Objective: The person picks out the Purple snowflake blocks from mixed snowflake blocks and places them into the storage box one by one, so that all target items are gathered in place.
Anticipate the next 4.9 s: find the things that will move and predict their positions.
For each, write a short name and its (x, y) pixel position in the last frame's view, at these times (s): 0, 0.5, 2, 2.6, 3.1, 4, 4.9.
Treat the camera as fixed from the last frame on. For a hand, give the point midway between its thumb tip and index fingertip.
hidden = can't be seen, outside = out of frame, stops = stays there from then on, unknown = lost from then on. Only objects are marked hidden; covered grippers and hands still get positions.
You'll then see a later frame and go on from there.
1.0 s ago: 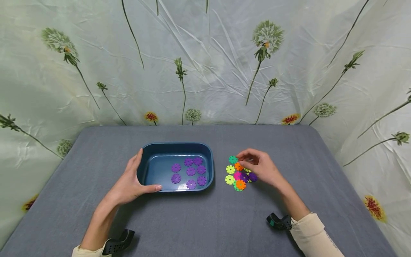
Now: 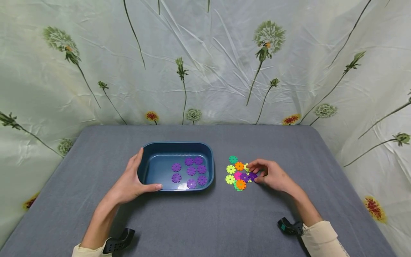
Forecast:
purple snowflake block: (252, 176) (253, 174) (230, 161) (217, 157) (204, 157) (183, 157) (171, 160)
right hand: (250, 175) (250, 175) (232, 162) (218, 157) (205, 157) (183, 157) (171, 159)

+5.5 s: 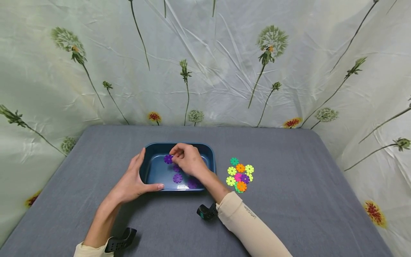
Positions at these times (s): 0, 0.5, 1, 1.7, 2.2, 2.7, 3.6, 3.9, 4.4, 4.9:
right hand: (169, 158) (167, 158) (170, 159) (179, 158) (188, 158) (198, 157) (216, 160) (222, 163) (234, 168) (241, 176)

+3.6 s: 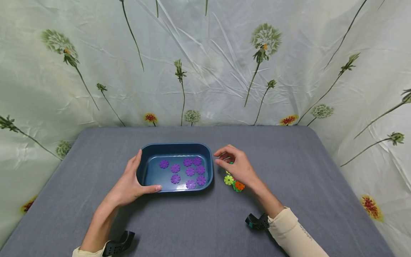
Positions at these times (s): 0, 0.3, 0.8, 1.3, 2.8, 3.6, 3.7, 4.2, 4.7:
purple snowflake block: (243, 177) (243, 177) (243, 177) (243, 176) (234, 171) (220, 158) (217, 157) (203, 157) (189, 156)
right hand: (213, 160) (219, 163) (231, 167) (238, 174) (234, 170) (220, 158) (217, 157) (203, 158) (188, 156)

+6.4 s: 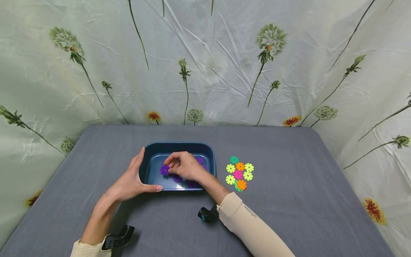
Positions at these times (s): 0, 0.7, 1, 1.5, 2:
right hand: (164, 170) (167, 170) (172, 165) (181, 160) unknown

